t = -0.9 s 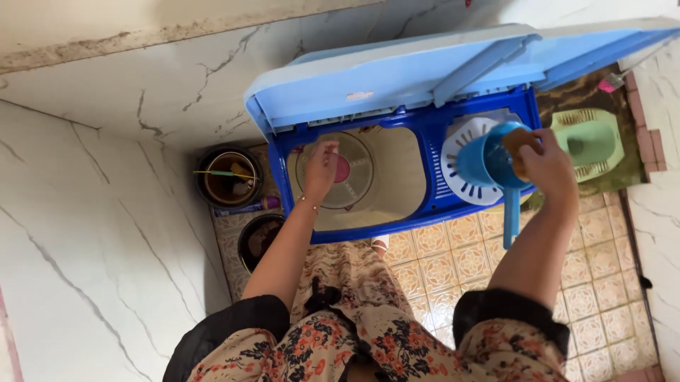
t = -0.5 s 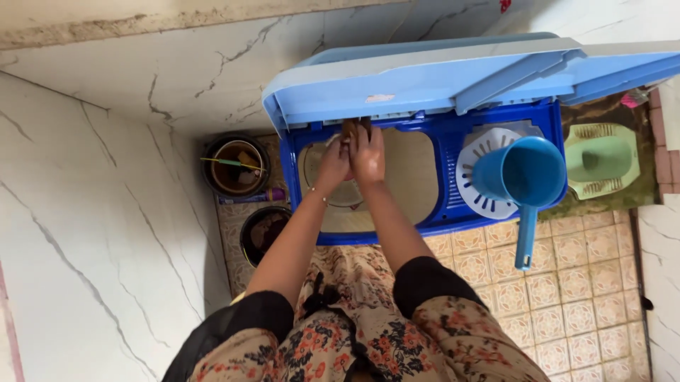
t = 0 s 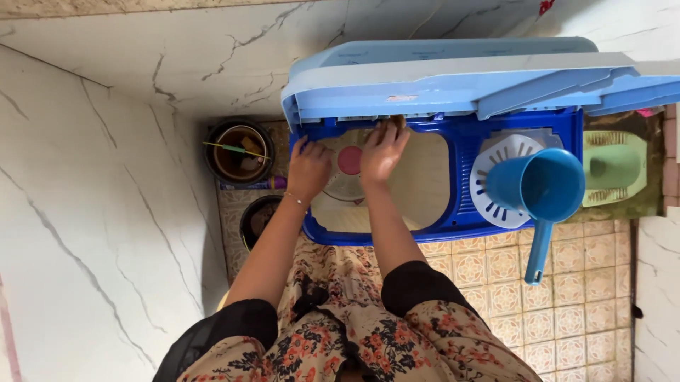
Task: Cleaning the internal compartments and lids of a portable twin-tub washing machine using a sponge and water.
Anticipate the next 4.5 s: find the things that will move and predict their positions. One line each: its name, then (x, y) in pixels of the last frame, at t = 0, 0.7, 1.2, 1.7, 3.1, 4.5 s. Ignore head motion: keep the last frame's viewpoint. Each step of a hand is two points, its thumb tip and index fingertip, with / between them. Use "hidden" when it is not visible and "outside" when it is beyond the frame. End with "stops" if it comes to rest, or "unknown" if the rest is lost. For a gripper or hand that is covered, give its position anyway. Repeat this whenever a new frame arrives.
yellow-brown sponge: (396, 123) (428, 138) (422, 120) (462, 118) (512, 169) (401, 126)
left hand: (327, 157)/(330, 152) (325, 155)/(326, 151) (328, 152)/(327, 150) (328, 150)/(327, 148) (321, 152)/(320, 149) (317, 153)/(315, 152)
right hand: (385, 126)/(391, 119) (415, 142)/(418, 133) (414, 130)/(416, 121) (462, 122)/(475, 115) (507, 169)/(516, 160) (396, 121)/(402, 122)

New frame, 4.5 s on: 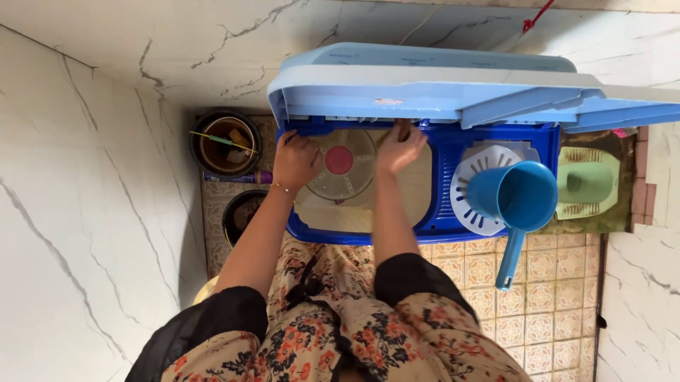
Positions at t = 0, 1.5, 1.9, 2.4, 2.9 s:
yellow-brown sponge: (403, 129) (408, 155) (411, 154) (441, 168) (598, 213)
left hand: (318, 150)/(316, 149) (374, 148)/(378, 148) (402, 146)/(415, 154) (407, 166)/(410, 166) (478, 247)/(470, 241)
right hand: (398, 123)/(404, 125) (400, 152)/(409, 132) (403, 146)/(397, 150) (425, 181)/(448, 149) (623, 205)/(615, 208)

